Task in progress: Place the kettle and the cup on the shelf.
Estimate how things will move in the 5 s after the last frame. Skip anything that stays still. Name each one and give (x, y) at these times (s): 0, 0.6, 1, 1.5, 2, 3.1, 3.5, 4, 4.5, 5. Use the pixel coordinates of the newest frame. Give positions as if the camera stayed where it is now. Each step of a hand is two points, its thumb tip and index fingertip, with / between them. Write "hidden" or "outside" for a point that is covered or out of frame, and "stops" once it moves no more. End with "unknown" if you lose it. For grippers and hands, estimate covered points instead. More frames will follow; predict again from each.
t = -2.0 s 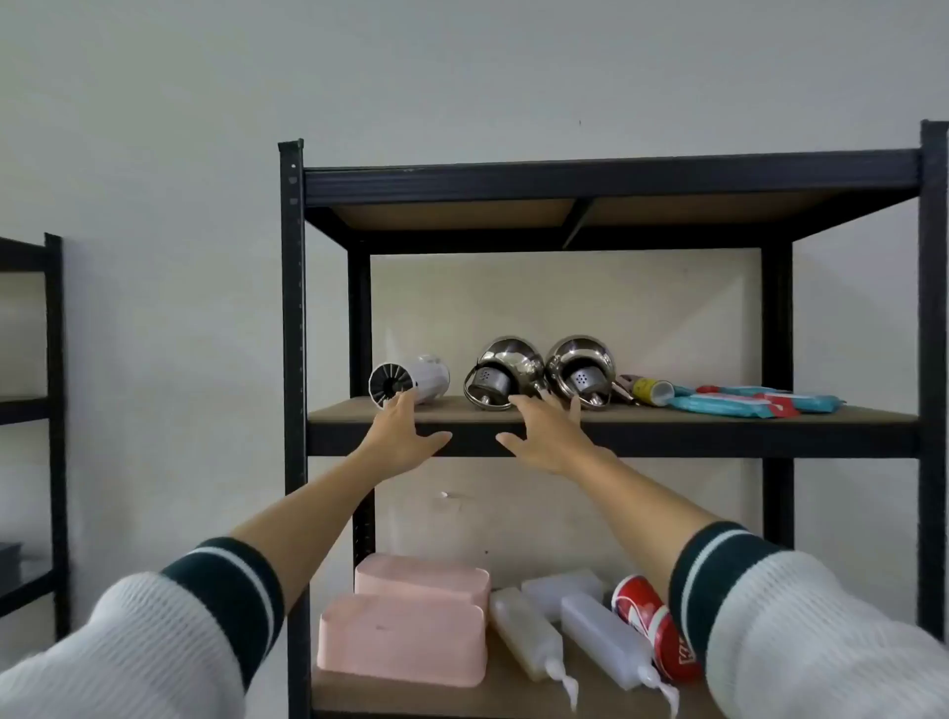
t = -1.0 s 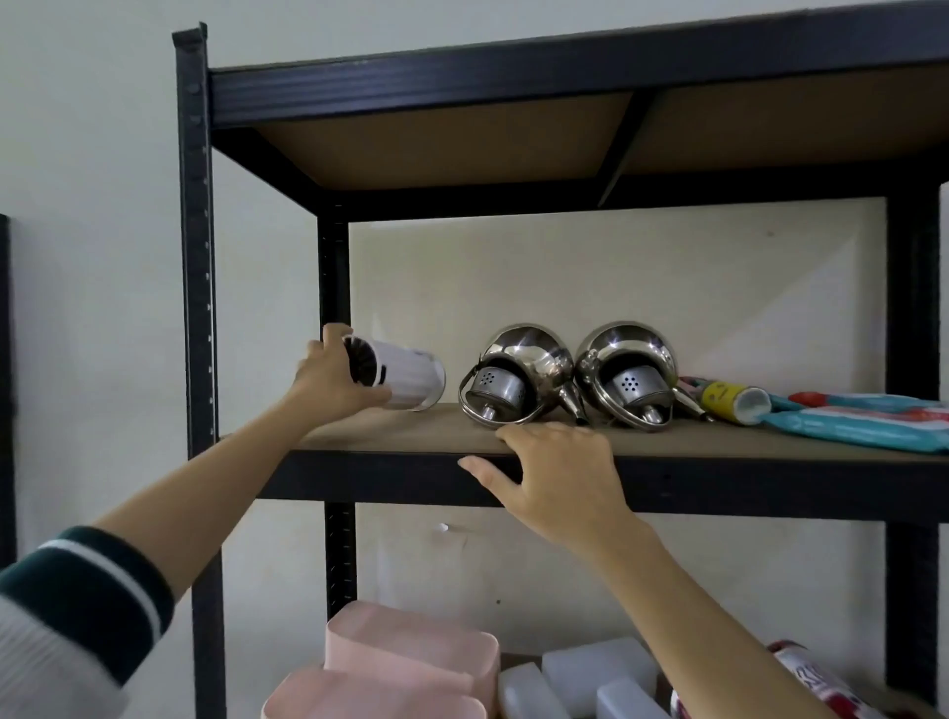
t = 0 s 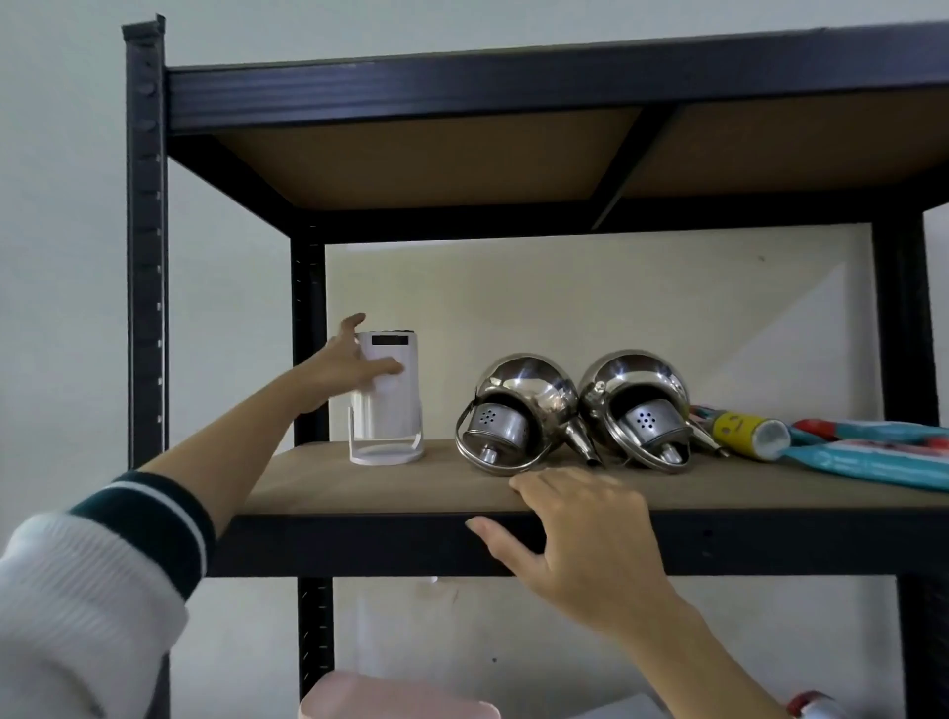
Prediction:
steel kettle: (522, 409) (522, 409) (522, 409) (519, 398) (525, 395) (497, 417) stops
left hand: (407, 368)/(360, 318) (419, 402)/(343, 345) (454, 430)/(383, 365) (458, 459)/(440, 491) (454, 460)/(440, 470) (454, 469)/(458, 490) (452, 469)/(456, 484) (446, 469)/(440, 499) (659, 462)/(612, 477) (647, 462)/(608, 482)
right hand: (477, 515)/(520, 503) (475, 514)/(519, 512) (491, 455)/(499, 447) (496, 474)/(481, 466) (474, 467)/(498, 470) (505, 306)/(508, 361) (480, 342)/(521, 350) (616, 345)/(622, 348) (686, 474)/(672, 441) (635, 455)/(655, 462)

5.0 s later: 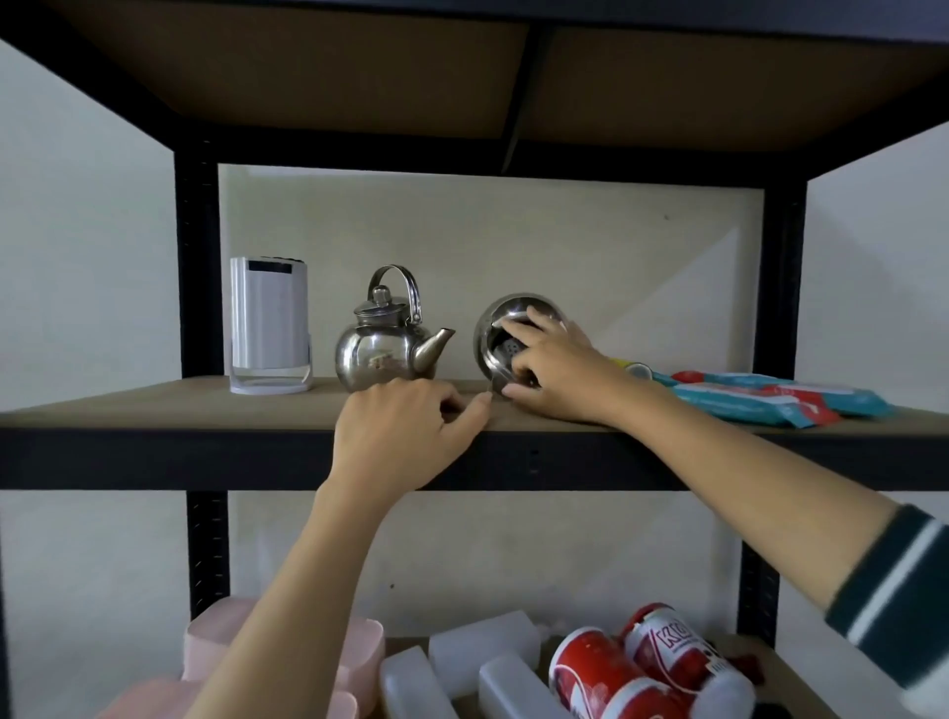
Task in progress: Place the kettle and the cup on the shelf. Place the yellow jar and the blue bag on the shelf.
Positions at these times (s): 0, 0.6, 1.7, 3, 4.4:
steel kettle: (520, 341) (523, 351) (521, 370) (519, 358) (518, 359)
steel kettle lid with strainer: (523, 366) (474, 366) (450, 369) (518, 306) (519, 325)
left hand: (488, 388)/(462, 410) (483, 389)/(459, 405) (471, 388)/(446, 416) (466, 392)/(450, 418) (566, 395)/(549, 396)
right hand: (500, 388)/(521, 396) (497, 317)/(518, 311) (452, 367)/(413, 363) (481, 317)/(522, 308) (630, 351)/(616, 341)

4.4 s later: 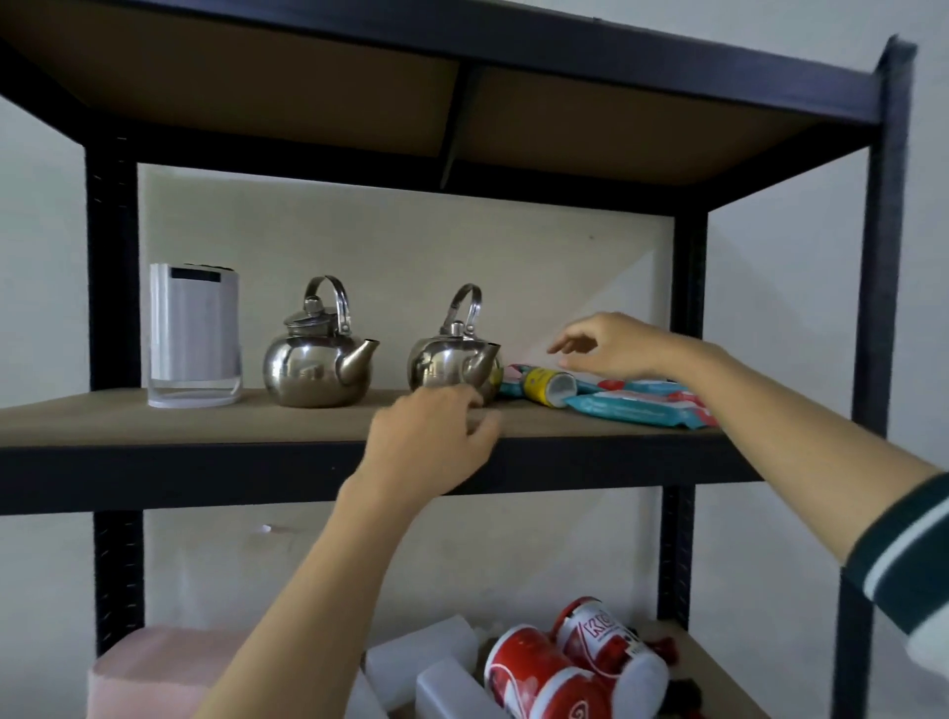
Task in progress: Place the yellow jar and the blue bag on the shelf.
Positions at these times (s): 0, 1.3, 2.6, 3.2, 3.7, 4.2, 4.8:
teal wet wipes pack: (730, 403) (730, 403) (696, 360) (659, 375) (664, 373) stops
teal wet wipes pack: (645, 406) (645, 406) (645, 406) (645, 406) (681, 403) (690, 328) (668, 354)
left hand: (495, 404)/(480, 405) (633, 443)/(553, 404) (651, 400)/(605, 449) (645, 400)/(606, 448) (629, 404)/(606, 451) (667, 408)/(604, 443) (679, 412)/(608, 439)
right hand: (555, 363)/(544, 352) (518, 379)/(547, 331) (655, 352)/(687, 344) (611, 344)/(649, 362) (613, 416)/(621, 408) (645, 339)/(635, 300) (674, 366)/(629, 343)

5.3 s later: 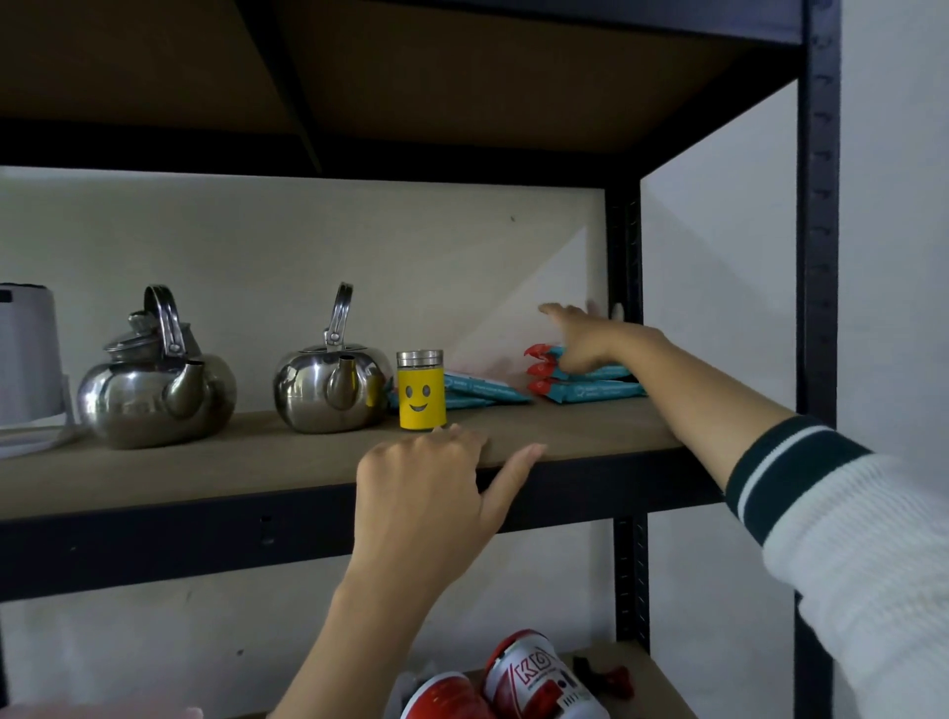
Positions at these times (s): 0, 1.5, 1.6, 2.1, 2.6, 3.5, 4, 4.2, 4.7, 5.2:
teal wet wipes pack: (482, 387) (585, 337) stops
teal wet wipes pack: (466, 400) (466, 400) (466, 400) (466, 400) (460, 401) (581, 249) (579, 322) (591, 323) stops
left hand: (543, 440)/(482, 466) (541, 445)/(487, 461) (539, 440)/(487, 458) (542, 444)/(487, 463) (543, 440)/(486, 465) (541, 451)/(487, 475) (538, 445)/(486, 466) (539, 444)/(484, 463) (529, 450)/(478, 458) outside/(539, 666)
right hand: (573, 365)/(542, 304) (602, 359)/(562, 339) (599, 365)/(562, 328) (457, 377)/(456, 352) (405, 395)/(419, 384) (559, 256)/(551, 208) (563, 334)/(545, 313) (555, 323)/(548, 276) (555, 466)/(534, 390) (643, 701)/(622, 651)

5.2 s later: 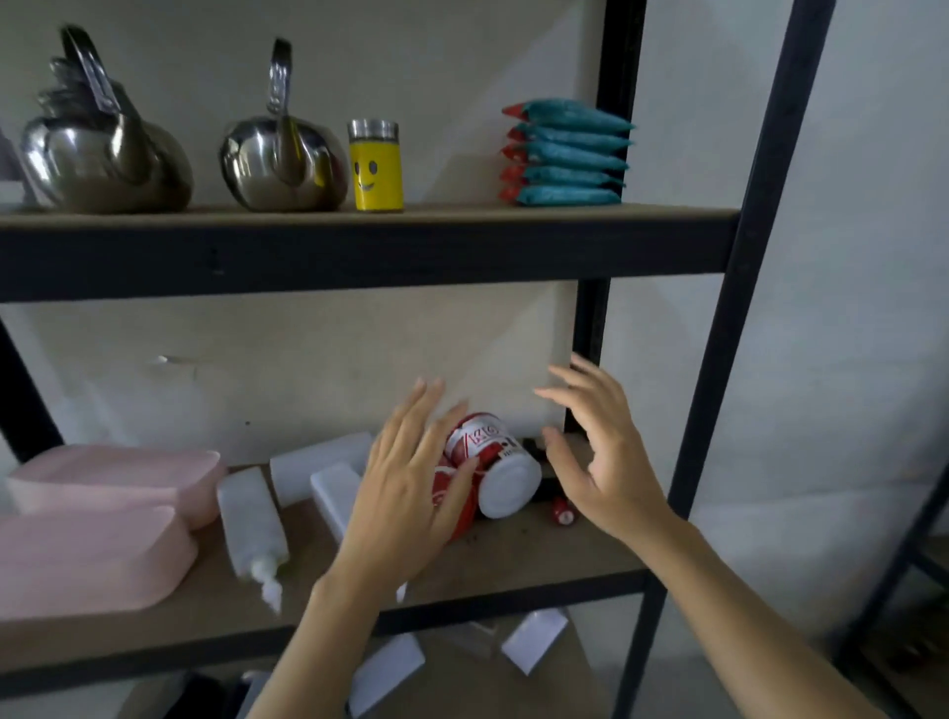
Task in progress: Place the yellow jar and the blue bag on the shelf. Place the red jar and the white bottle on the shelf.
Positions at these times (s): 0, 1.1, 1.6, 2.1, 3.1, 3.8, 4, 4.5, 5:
red-handled black stamp: (559, 504) (565, 505) (591, 507) stops
left hand: (475, 458)/(464, 398) (531, 584)/(507, 525) (531, 587)/(503, 572) (515, 572)/(496, 569) (537, 592)/(511, 562) (534, 579)/(513, 562) (518, 560)/(507, 519) (524, 413)/(503, 381) (537, 444)/(477, 427)
right hand: (543, 422)/(533, 390) (563, 525)/(565, 494) (579, 492)/(600, 467) (568, 495)/(605, 473) (554, 447)/(533, 433) (533, 469)/(537, 432) (517, 545)/(526, 483) (571, 508)/(604, 467) (553, 514)/(621, 463)

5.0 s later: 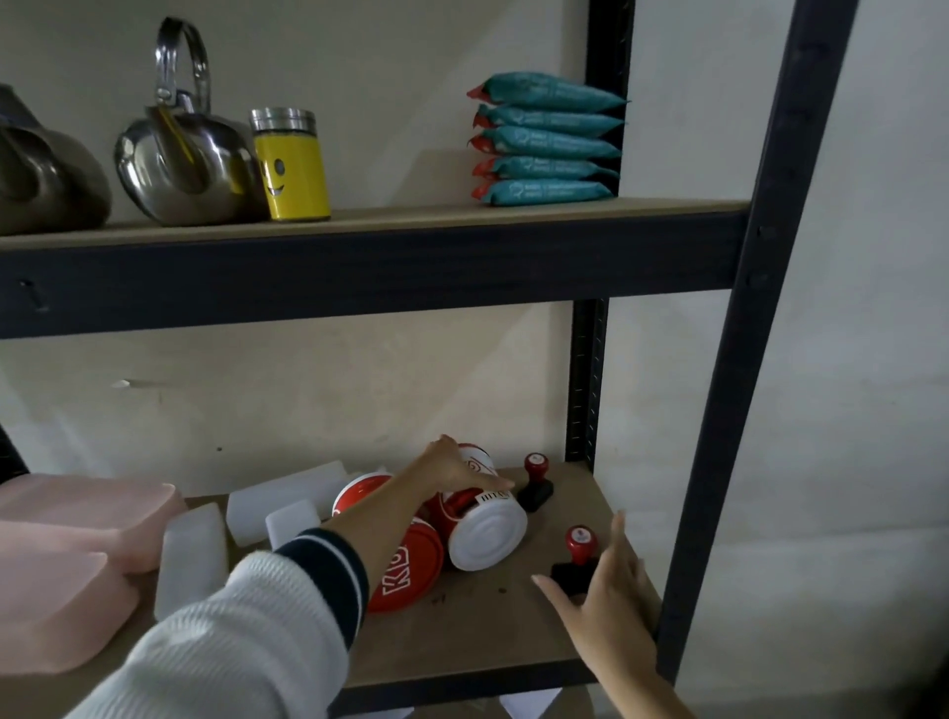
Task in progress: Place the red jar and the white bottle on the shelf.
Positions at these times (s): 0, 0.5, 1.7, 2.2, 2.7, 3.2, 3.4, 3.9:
red and white KD tub: (477, 510) (501, 527) (486, 527) stops
red and white KD tub: (390, 546) (390, 546) (390, 546) (372, 537) (376, 511) (390, 524) (389, 521) (377, 520)
left hand: (514, 486)/(454, 459) (542, 550)/(497, 463) (481, 668)/(452, 633) outside/(449, 672) outside/(390, 693) (346, 718)/(315, 649) outside/(307, 657) outside/(291, 664)
right hand: (529, 575)/(617, 510) (530, 577)/(631, 526) (527, 561)/(599, 510) (352, 628)/(352, 522) (331, 569)/(348, 457) (394, 540)/(336, 483) (382, 533)/(329, 489) (286, 677)/(309, 636)

